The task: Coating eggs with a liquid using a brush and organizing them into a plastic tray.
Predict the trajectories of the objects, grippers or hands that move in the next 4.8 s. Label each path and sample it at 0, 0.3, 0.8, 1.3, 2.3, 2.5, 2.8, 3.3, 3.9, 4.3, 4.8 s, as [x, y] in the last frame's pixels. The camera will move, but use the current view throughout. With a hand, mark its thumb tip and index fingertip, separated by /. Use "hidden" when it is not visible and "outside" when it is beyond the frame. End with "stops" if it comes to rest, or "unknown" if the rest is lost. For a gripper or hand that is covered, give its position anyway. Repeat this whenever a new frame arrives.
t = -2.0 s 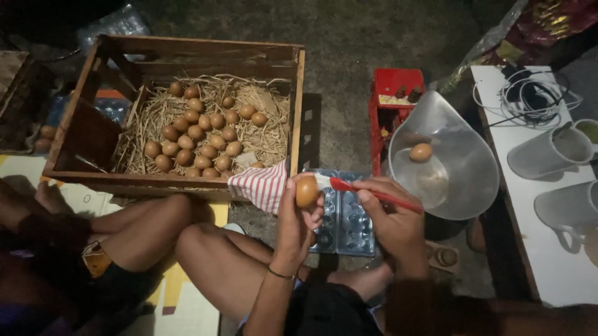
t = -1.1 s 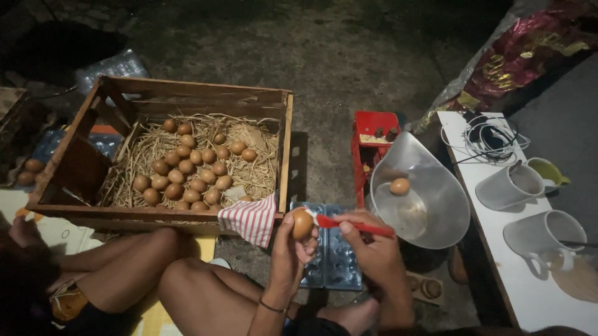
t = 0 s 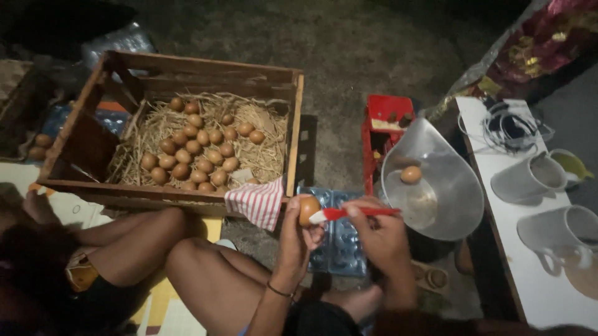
left hand: [293, 203]/[311, 198] [292, 202]/[308, 192] [303, 197]/[311, 196] [306, 202]/[318, 206] [280, 235]/[288, 234] [277, 232]/[285, 230] [277, 233]/[284, 230] [283, 234]/[289, 231] [281, 231]/[287, 230] [288, 230]/[293, 230] [279, 232]/[283, 230]
right hand: [350, 213]/[345, 208] [352, 213]/[342, 199] [311, 230]/[319, 199] [317, 221]/[324, 198] [304, 222]/[310, 212] [309, 221]/[311, 213] [303, 226]/[311, 209] [306, 218]/[311, 208] [329, 224]/[320, 206] [427, 170]/[438, 167] [418, 176]/[418, 172]

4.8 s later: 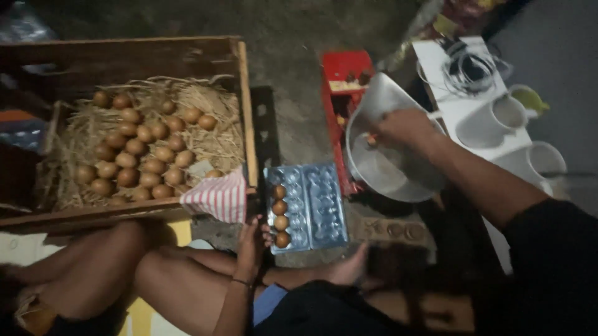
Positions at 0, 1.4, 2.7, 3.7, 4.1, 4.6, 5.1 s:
brown egg: [373, 139] [332, 156] [295, 183] [293, 178] [298, 178] [304, 177] [305, 176]
red brush with white bristles: hidden [360, 130] [397, 153] [354, 197] [354, 191] [373, 213] [374, 199]
left hand: [255, 219]/[259, 216] [305, 196]/[298, 179] [286, 189]/[291, 164] [278, 182]/[286, 158] [281, 177]/[298, 160] [289, 176]/[302, 157] [286, 174]/[307, 156]
right hand: [385, 136]/[385, 132] [345, 157]/[341, 157] [396, 121]/[374, 161] [357, 203]/[333, 196] [355, 204]/[335, 196] [381, 228]/[357, 225] [378, 213]/[355, 211]

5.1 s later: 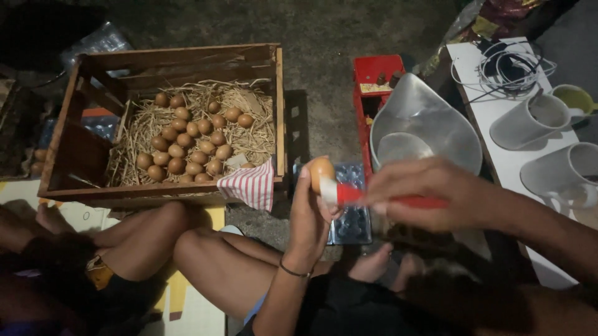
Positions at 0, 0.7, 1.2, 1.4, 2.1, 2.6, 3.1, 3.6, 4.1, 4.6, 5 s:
brown egg: [321, 175] [307, 176] [302, 173] [303, 171] [308, 176] [292, 171] [301, 174] [301, 174] [300, 171] [296, 173] [304, 168]
red brush with white bristles: [383, 198] [366, 157] [364, 172] [360, 172] [365, 161] [349, 198] [345, 171] [351, 192] stops
left hand: [305, 172]/[327, 157] [288, 170]/[310, 163] [282, 170]/[309, 161] [289, 169]/[310, 163] [290, 170]/[318, 163] [266, 168]/[292, 155] [293, 169]/[307, 162] [277, 169]/[292, 154] [289, 170]/[296, 154] [282, 170]/[307, 166] [285, 166]/[309, 159]
right hand: [387, 212]/[364, 208] [367, 171]/[344, 167] [364, 186]/[346, 185] [364, 185]/[346, 180] [366, 164]/[350, 160] [352, 206]/[334, 204] [355, 189]/[326, 163] [354, 201]/[328, 198] stops

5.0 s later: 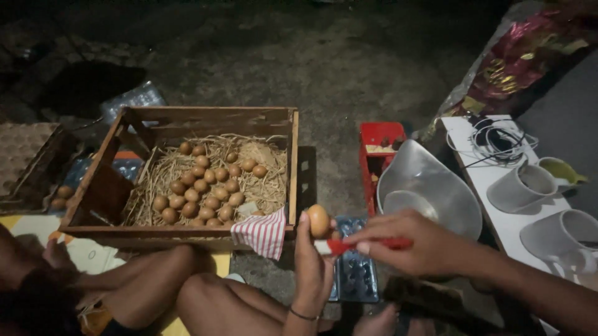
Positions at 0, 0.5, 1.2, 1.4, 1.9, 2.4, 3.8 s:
brown egg: [318, 221] [311, 223] [310, 227] [309, 232] [312, 233] [312, 234] [317, 237]
red brush with white bristles: [364, 245] [364, 221] [361, 262] [359, 235] [367, 219] [365, 222] [368, 232]
left hand: [301, 218]/[322, 214] [288, 215]/[308, 205] [296, 224]/[313, 210] [292, 227]/[309, 211] [293, 229]/[315, 216] [294, 230]/[315, 215] [303, 231]/[326, 222]
right hand: [368, 252]/[347, 246] [377, 232]/[357, 221] [372, 270]/[348, 262] [370, 250]/[348, 228] [378, 232]/[356, 210] [373, 236]/[352, 216] [380, 244]/[356, 229]

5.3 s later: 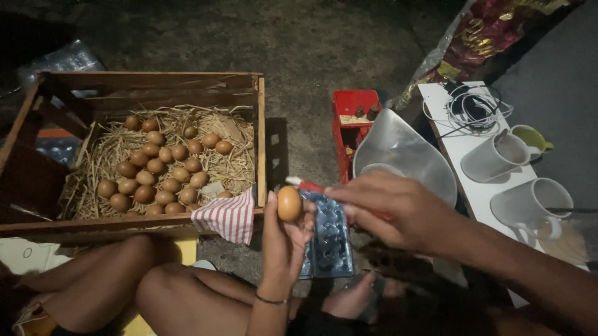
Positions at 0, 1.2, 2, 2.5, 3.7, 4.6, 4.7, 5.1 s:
red brush with white bristles: [340, 198] [341, 231] [342, 221] [349, 199] [342, 231] [347, 203] [343, 216] [350, 204]
left hand: [270, 196]/[296, 193] [272, 199]/[291, 182] [274, 202]/[293, 189] [271, 205]/[286, 190] stops
right hand: [353, 214]/[329, 195] [349, 247]/[330, 236] [347, 233]/[329, 223] [350, 213]/[335, 196] [343, 242]/[327, 237] [347, 213]/[331, 202] [345, 224]/[327, 215] [348, 215]/[332, 200]

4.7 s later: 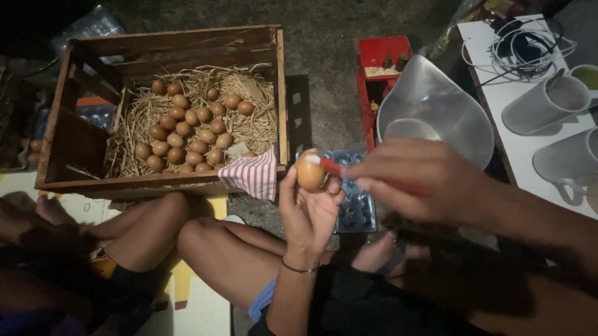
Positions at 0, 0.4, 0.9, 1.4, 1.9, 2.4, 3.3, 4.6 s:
red brush with white bristles: [368, 176] [376, 163] [368, 183] [374, 166] [371, 175] [373, 163] [361, 208] [359, 209]
right hand: [370, 185]/[350, 176] [373, 175]/[356, 160] [369, 186]/[351, 185] [373, 175]/[356, 166] [369, 180]/[354, 175] [371, 172]/[353, 160] [363, 217]/[346, 215] [363, 227]/[352, 229]

